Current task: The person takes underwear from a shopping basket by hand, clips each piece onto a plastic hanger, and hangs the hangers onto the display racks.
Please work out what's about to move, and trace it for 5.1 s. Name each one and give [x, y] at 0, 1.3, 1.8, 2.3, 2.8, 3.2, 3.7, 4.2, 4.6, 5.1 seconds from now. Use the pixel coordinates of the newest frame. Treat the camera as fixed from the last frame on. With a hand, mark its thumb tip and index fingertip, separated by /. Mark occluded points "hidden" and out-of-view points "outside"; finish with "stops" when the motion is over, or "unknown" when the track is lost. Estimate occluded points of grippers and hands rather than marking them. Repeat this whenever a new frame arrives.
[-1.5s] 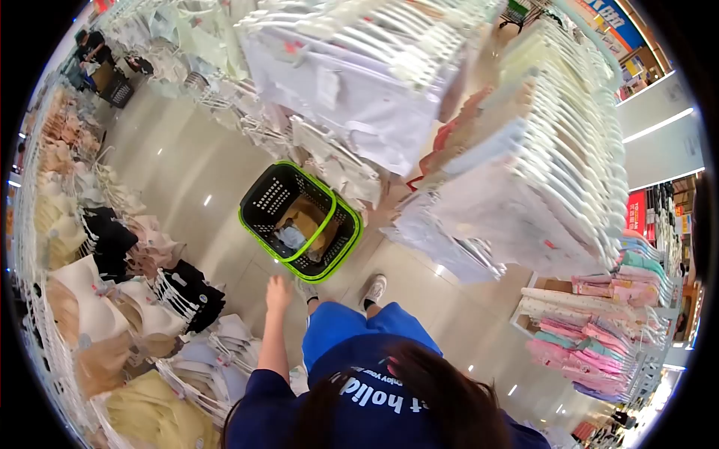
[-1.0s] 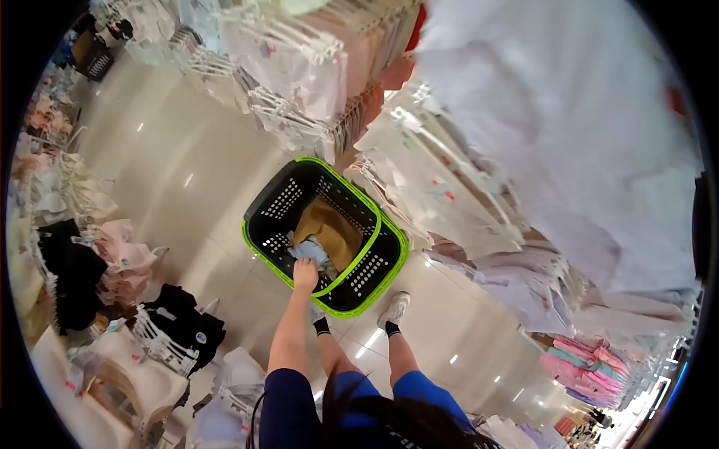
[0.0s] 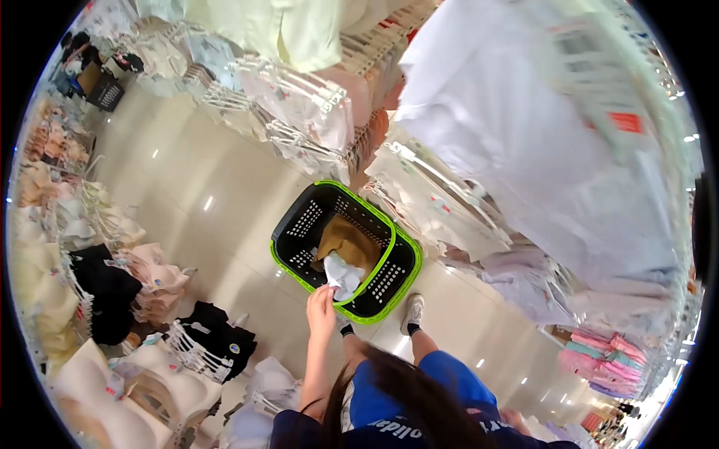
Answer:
light blue underwear: [343, 276] outside outside outside outside outside outside outside outside [413, 441]
right hand: [500, 407]/[498, 411] outside outside outside outside outside unknown

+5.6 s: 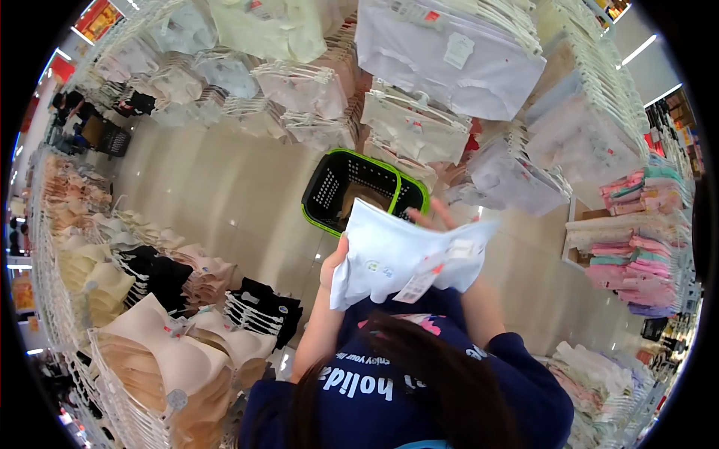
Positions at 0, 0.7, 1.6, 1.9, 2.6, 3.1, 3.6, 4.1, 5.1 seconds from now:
light blue underwear: [404, 256] [317, 254] [169, 158] [162, 156] [148, 134] [142, 135] [160, 117] [177, 110] [188, 79]
left hand: [335, 238]/[370, 226] [235, 262]/[259, 242] [123, 177]/[139, 156] [124, 180]/[139, 162] [119, 150]/[132, 134] [119, 145]/[133, 134] [142, 115]/[155, 108] [154, 100]/[169, 98] [177, 83]/[179, 79]
right hand: [472, 217]/[424, 205] [380, 199]/[335, 221] [224, 92]/[197, 122] [202, 93]/[188, 115] [184, 84]/[179, 94] [169, 95]/[166, 103] [187, 84]/[183, 88] unknown

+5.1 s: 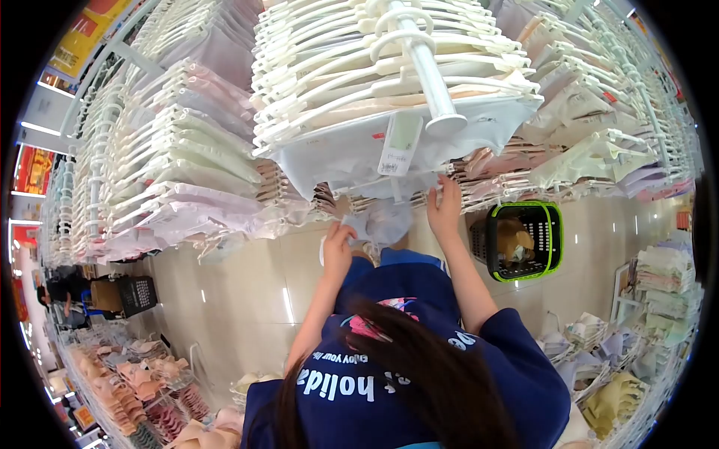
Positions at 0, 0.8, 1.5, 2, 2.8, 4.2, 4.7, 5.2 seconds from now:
light blue underwear: [376, 224] [324, 273] [313, 307] [290, 337] [351, 373] [382, 395] [372, 386] [428, 402]
white plastic clip hanger: hidden [388, 194] [391, 183] [340, 337] [381, 368] [413, 369] [409, 366] [436, 401]
left hand: [344, 236]/[350, 230] [321, 291]/[325, 279] [302, 310]/[308, 303] [289, 347]/[286, 333] [352, 367]/[352, 359] [363, 378]/[361, 380] [361, 360]/[360, 362] [399, 376]/[395, 390]
right hand: [430, 190]/[435, 177] [402, 193]/[398, 180] [410, 198]/[406, 195] [362, 350]/[359, 343] [358, 371]/[362, 349] [384, 380]/[382, 371] [377, 383]/[370, 363] [441, 398]/[436, 373]

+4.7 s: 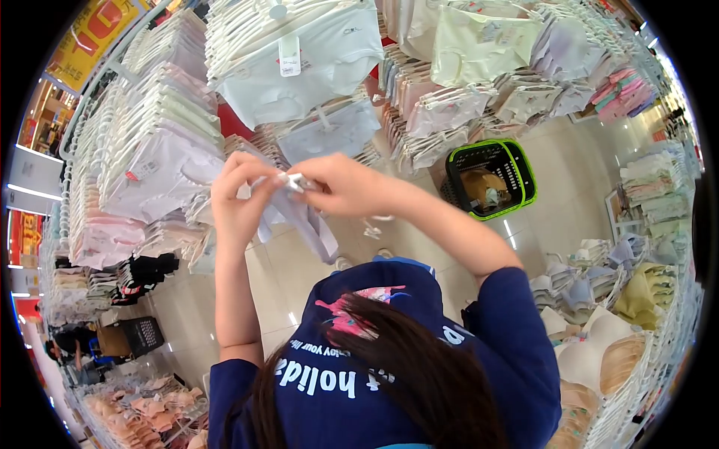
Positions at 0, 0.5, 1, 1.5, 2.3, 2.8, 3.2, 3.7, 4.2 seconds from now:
light blue underwear: [298, 216] [325, 168] [325, 133] [341, 151] [314, 242] [314, 235] [301, 237] [287, 231] [279, 227]
white plastic clip hanger: [337, 204] [363, 216] [277, 209] [330, 129] [337, 213] [334, 212] [323, 206] [312, 210] [316, 208]
left hand: [278, 179]/[274, 173] [350, 250]/[339, 248] [383, 170]/[313, 161] [274, 186]/[276, 183] [297, 230]/[310, 220] [300, 228]/[313, 214] [273, 220]/[277, 213] [256, 216]/[264, 210] [267, 209]/[267, 195]
right hand: [297, 202]/[288, 185] [299, 103]/[306, 114] [298, 35]/[282, 30] [422, 43]/[410, 52] [398, 201]/[406, 196] [307, 213]/[298, 182] [315, 209]/[306, 192] [305, 214]/[300, 204] [294, 222]/[299, 203]

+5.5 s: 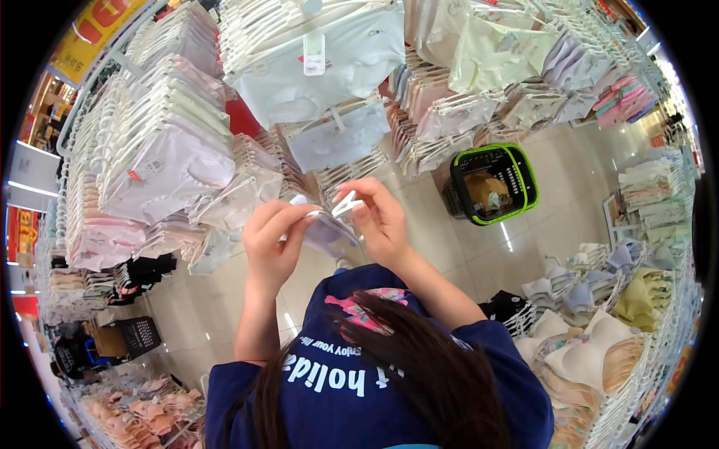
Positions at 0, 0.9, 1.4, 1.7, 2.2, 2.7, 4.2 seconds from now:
light blue underwear: [324, 230] [333, 232] [334, 237] [334, 239] [363, 236] [398, 217] [361, 133]
white plastic clip hanger: [351, 210] [355, 205] [357, 214] [352, 214] [367, 192] [380, 184] [349, 118]
left hand: [308, 216]/[307, 211] [318, 209]/[314, 205] [319, 220]/[320, 213] [314, 217]/[314, 213] [333, 213]/[323, 190] [359, 192]/[351, 195] [324, 134]/[316, 140]
right hand: [349, 208]/[341, 192] [342, 207]/[343, 200] [339, 218]/[342, 207] [342, 213]/[345, 200] [408, 233]/[393, 223] [442, 192]/[435, 182] [431, 182]/[432, 171]

